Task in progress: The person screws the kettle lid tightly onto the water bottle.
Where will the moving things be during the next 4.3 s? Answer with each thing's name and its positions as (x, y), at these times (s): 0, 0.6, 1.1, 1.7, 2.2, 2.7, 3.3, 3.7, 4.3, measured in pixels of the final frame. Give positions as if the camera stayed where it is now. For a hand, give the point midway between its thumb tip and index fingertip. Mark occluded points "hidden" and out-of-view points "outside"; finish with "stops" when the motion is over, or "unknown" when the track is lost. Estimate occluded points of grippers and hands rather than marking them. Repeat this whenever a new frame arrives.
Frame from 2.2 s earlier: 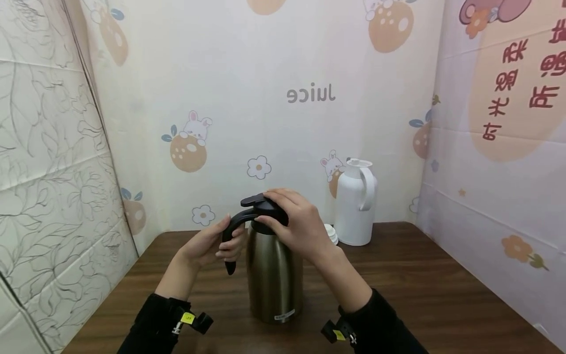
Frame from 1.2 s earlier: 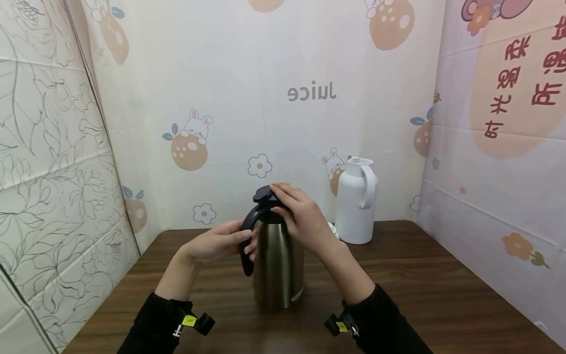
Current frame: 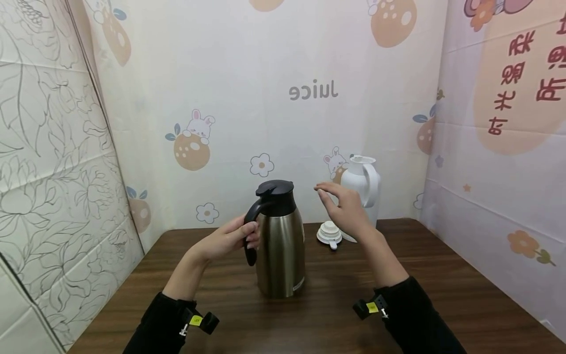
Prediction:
stainless steel thermos jug with black top: (279, 241) (257, 227) (240, 218) (227, 212) (223, 207) stops
left hand: (262, 231) (246, 215) (236, 206) (223, 197) (217, 193) (215, 192) (212, 179) (245, 186) (268, 211)
right hand: (325, 190) (336, 206) (336, 211) (331, 217) (330, 216) (331, 217) (331, 218) (333, 219) (327, 224)

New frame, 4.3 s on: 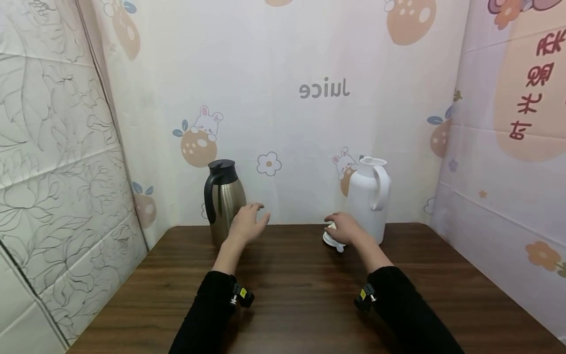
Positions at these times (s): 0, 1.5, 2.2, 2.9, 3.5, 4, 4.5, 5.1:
white screw lid: (333, 237) (338, 254) (341, 256) (340, 255) (341, 255) (339, 255) (337, 249) (334, 241)
left hand: (275, 210) (283, 227) (283, 230) (286, 232) (286, 234) stops
right hand: (334, 226) (339, 251) (340, 242) (351, 247) (347, 252) (343, 252) (340, 247) (335, 239)

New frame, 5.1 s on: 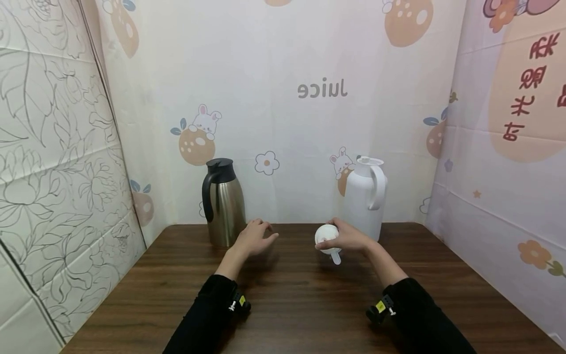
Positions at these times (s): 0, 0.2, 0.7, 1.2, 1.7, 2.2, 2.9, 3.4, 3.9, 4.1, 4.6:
white screw lid: (328, 239) (328, 237) (328, 230) (329, 226) (338, 221) (344, 221) (389, 193) (423, 191) (430, 193) stops
left hand: (283, 234) (283, 233) (283, 233) (283, 234) (283, 235) (283, 234) (283, 234) (286, 235) (301, 226) (318, 219) (359, 195)
right hand: (331, 237) (330, 233) (335, 221) (342, 215) (344, 210) (347, 206) (397, 175) (436, 173) (445, 176) stops

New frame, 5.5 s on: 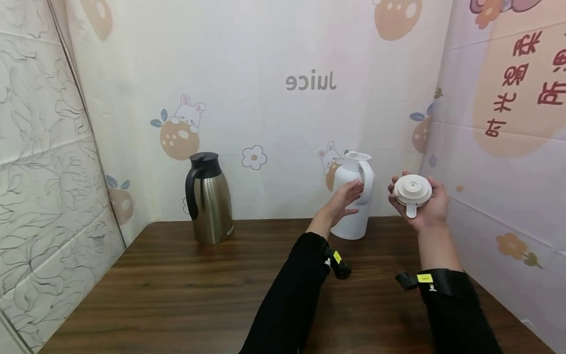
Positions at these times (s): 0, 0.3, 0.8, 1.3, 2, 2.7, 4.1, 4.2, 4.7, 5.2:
white thermos jug: (353, 197) (353, 196) (352, 198) (353, 199) (352, 201) (353, 201) (324, 222) (321, 225) (310, 233) (306, 239)
white screw lid: (413, 191) (413, 191) (412, 191) (412, 191) (413, 190) (411, 191) (406, 190) (405, 190) (403, 190) (401, 189)
left hand: (371, 182) (373, 183) (364, 183) (372, 176) (364, 175) (362, 178) (311, 194) (306, 195) (289, 201) (281, 206)
right hand: (426, 174) (425, 174) (424, 174) (424, 173) (425, 173) (424, 173) (418, 172) (417, 172) (415, 172) (412, 172)

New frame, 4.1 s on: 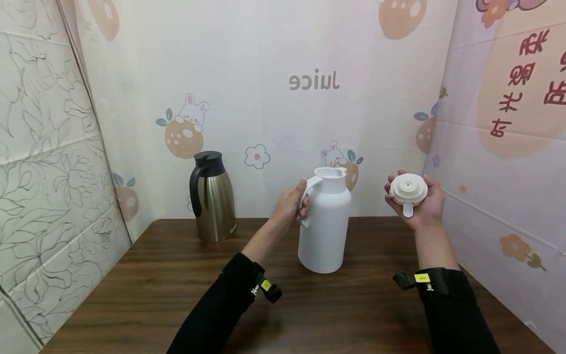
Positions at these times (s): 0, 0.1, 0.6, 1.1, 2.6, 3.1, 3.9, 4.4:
white thermos jug: (325, 221) (321, 224) (311, 232) (305, 237) stops
white screw lid: (409, 190) (408, 190) (406, 190) (404, 189) (355, 171) (331, 159) (308, 172) (306, 177)
left hand: (313, 193) (308, 195) (291, 200) (282, 205) stops
right hand: (421, 172) (420, 172) (418, 172) (415, 172) (364, 154) (333, 144) (302, 166) (298, 174)

